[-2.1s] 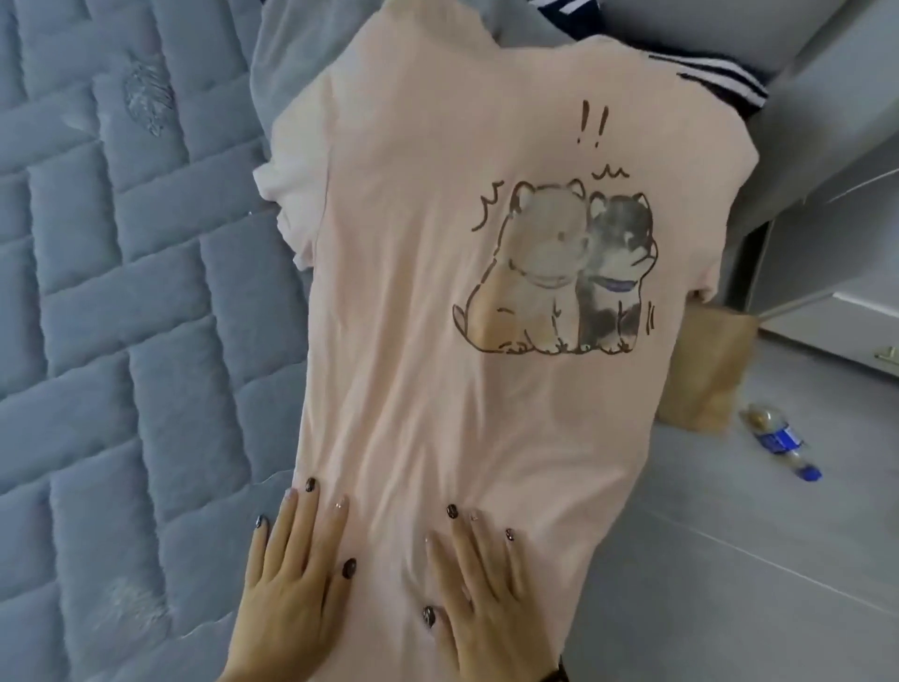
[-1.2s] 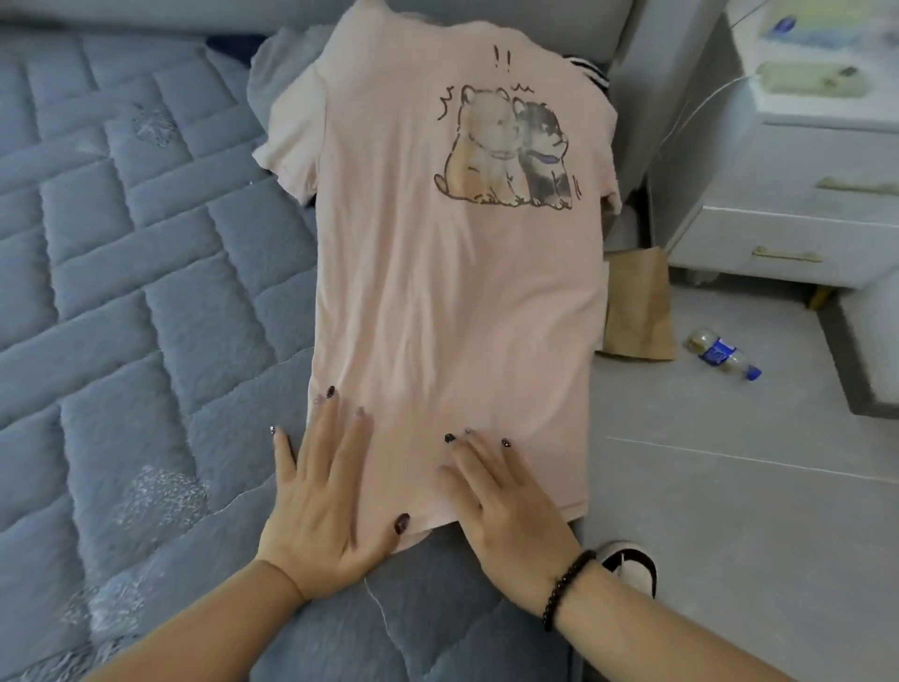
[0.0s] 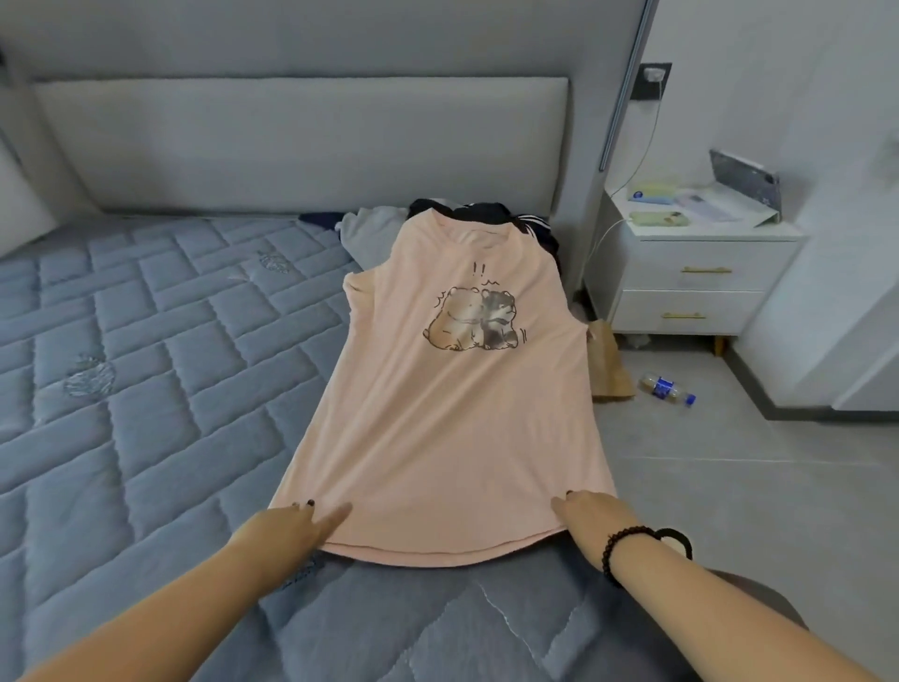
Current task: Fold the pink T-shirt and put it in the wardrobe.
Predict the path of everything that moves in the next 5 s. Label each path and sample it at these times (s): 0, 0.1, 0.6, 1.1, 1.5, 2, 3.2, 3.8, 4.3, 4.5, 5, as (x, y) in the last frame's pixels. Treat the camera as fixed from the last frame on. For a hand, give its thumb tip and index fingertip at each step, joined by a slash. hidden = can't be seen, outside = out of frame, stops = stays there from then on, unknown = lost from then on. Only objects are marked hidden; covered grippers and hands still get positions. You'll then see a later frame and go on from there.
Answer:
pink T-shirt: (457, 387) (458, 401) (463, 431) (467, 403) (469, 401) (483, 393) (468, 407) (467, 409) (469, 395) stops
left hand: (294, 535)/(353, 494) (290, 553)/(350, 513) (361, 555)/(382, 508) (507, 396)/(489, 370) (504, 354)/(494, 332) (505, 354)/(495, 329) (353, 294)/(351, 302) (332, 298)/(324, 298) (412, 322)/(409, 304) (417, 321)/(411, 294) (425, 273)/(426, 248)
right hand: (584, 518)/(563, 509) (595, 541)/(570, 530) (553, 631)/(582, 618) (579, 421)/(585, 417) (584, 365)/(568, 365) (581, 321)/(586, 300) (449, 353)/(467, 332) (449, 351)/(468, 330) (454, 349)/(469, 328) (454, 349)/(469, 328) (490, 319)/(482, 308)

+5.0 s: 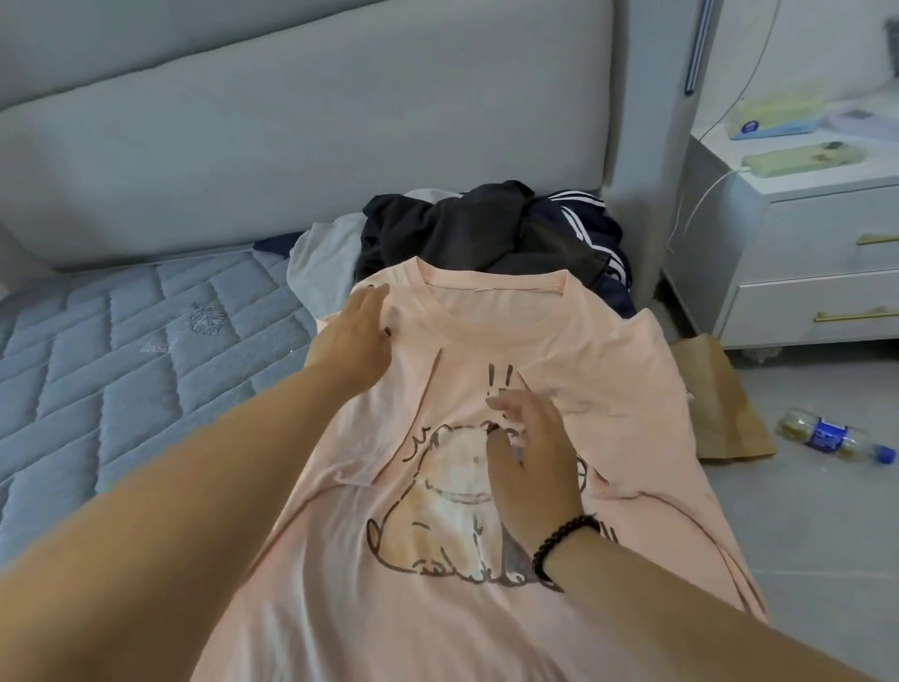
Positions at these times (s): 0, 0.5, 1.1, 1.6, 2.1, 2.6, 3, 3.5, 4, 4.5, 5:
pink T-shirt: (478, 562) (479, 571) (459, 644) outside outside outside outside outside outside outside outside
left hand: (382, 327)/(381, 280) (378, 298)/(360, 273) (302, 431)/(291, 427) outside outside unknown
right hand: (498, 427)/(479, 404) (585, 342)/(587, 310) (613, 447)/(653, 444) outside unknown

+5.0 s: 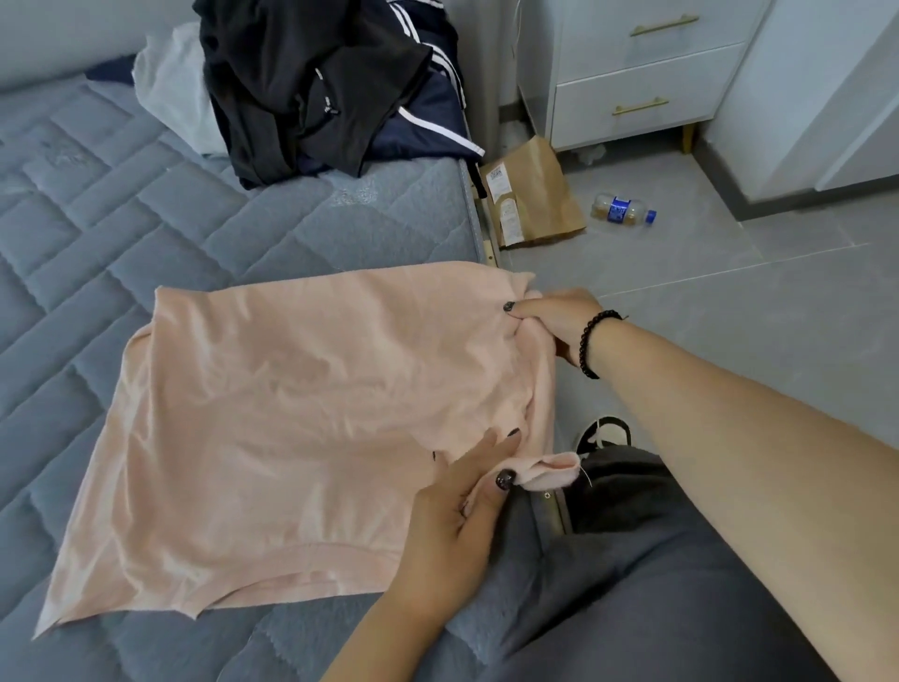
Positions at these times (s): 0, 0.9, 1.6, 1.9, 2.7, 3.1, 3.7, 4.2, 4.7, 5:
pink T-shirt: (316, 436) (260, 476) (261, 459) (252, 461) (259, 496) (252, 567) (250, 422) (297, 397) (284, 416) (282, 416)
left hand: (506, 465)/(529, 435) (54, 667)/(64, 663) (135, 560)/(134, 550) (115, 593)/(117, 588) (170, 624)/(166, 635) (160, 681)/(140, 621) (135, 386)/(124, 386) (187, 467)/(185, 467) (162, 493)/(158, 504) (239, 441)/(230, 392)
right hand: (501, 310)/(513, 309) (241, 264)/(236, 260) (251, 420)/(245, 366) (272, 491)/(280, 428) (349, 568)/(380, 528) (353, 605)/(394, 484) (336, 324)/(317, 341) (415, 370)/(423, 358) (389, 386)/(395, 373) (356, 401)/(324, 361)

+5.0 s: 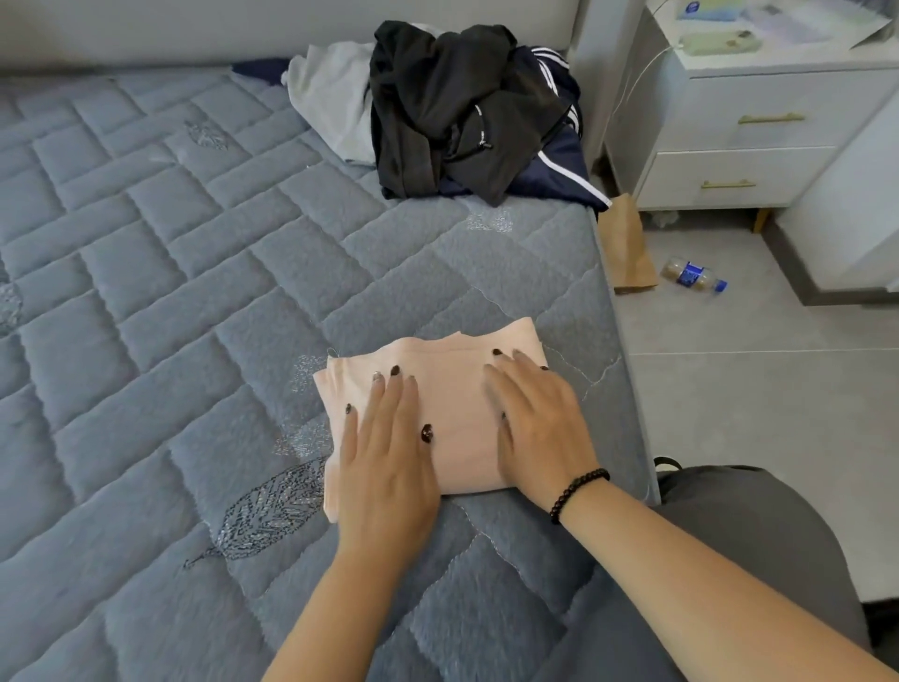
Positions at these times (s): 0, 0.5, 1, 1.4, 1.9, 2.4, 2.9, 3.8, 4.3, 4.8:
pink T-shirt: (438, 419) (438, 419) (446, 417) (485, 434) (803, 411) outside hidden hidden hidden hidden
left hand: (416, 436)/(408, 387) (437, 421)/(409, 369) (408, 412)/(326, 413) (424, 433)/(409, 433) (689, 362)/(674, 355) outside unknown
right hand: (518, 417)/(493, 374) (463, 419)/(483, 365) (501, 398)/(542, 347) (550, 395)/(558, 391) (878, 413)/(882, 416) outside unknown

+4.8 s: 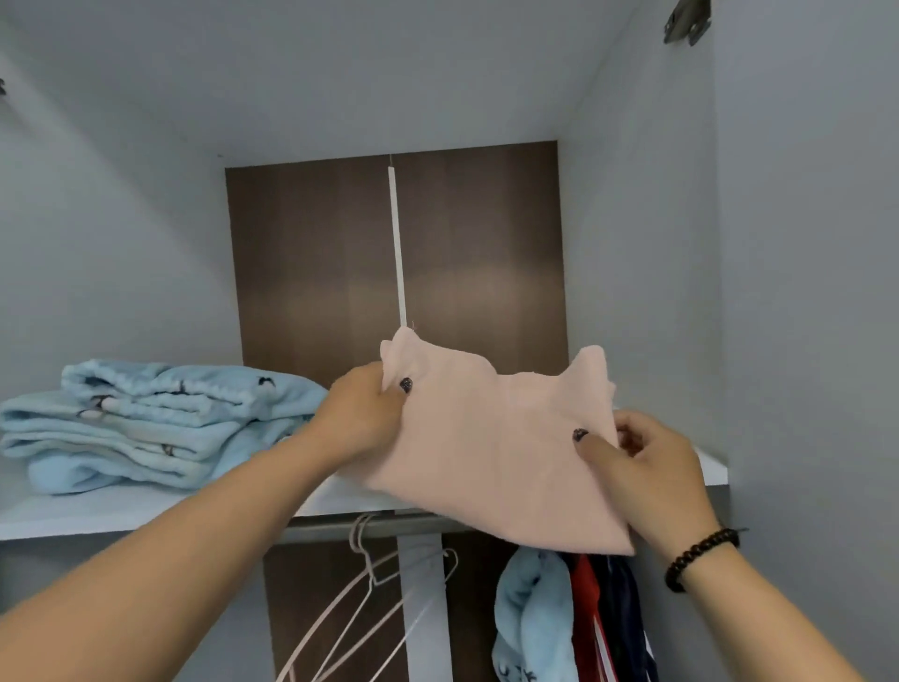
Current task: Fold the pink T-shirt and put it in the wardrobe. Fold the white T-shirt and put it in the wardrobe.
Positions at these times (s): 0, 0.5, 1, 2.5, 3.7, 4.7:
pink T-shirt: (492, 447) (559, 441) (598, 428) (610, 425) stops
left hand: (395, 377)/(392, 400) (518, 385)/(503, 391) (561, 392)/(553, 382) (371, 539)/(340, 590) unknown
right hand: (580, 433)/(581, 433) (594, 436)/(630, 412) (528, 435)/(544, 443) (519, 535)/(501, 508) unknown

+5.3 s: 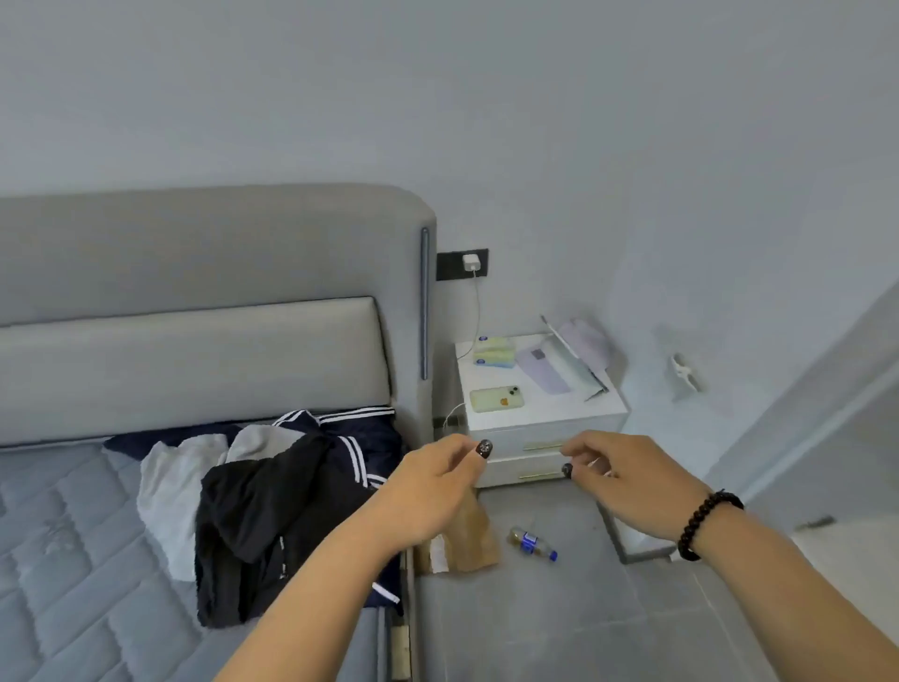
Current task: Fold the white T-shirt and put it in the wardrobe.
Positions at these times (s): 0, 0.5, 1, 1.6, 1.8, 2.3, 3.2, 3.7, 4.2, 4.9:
left hand: (487, 443)/(494, 461) outside unknown
right hand: (572, 461)/(555, 452) outside unknown

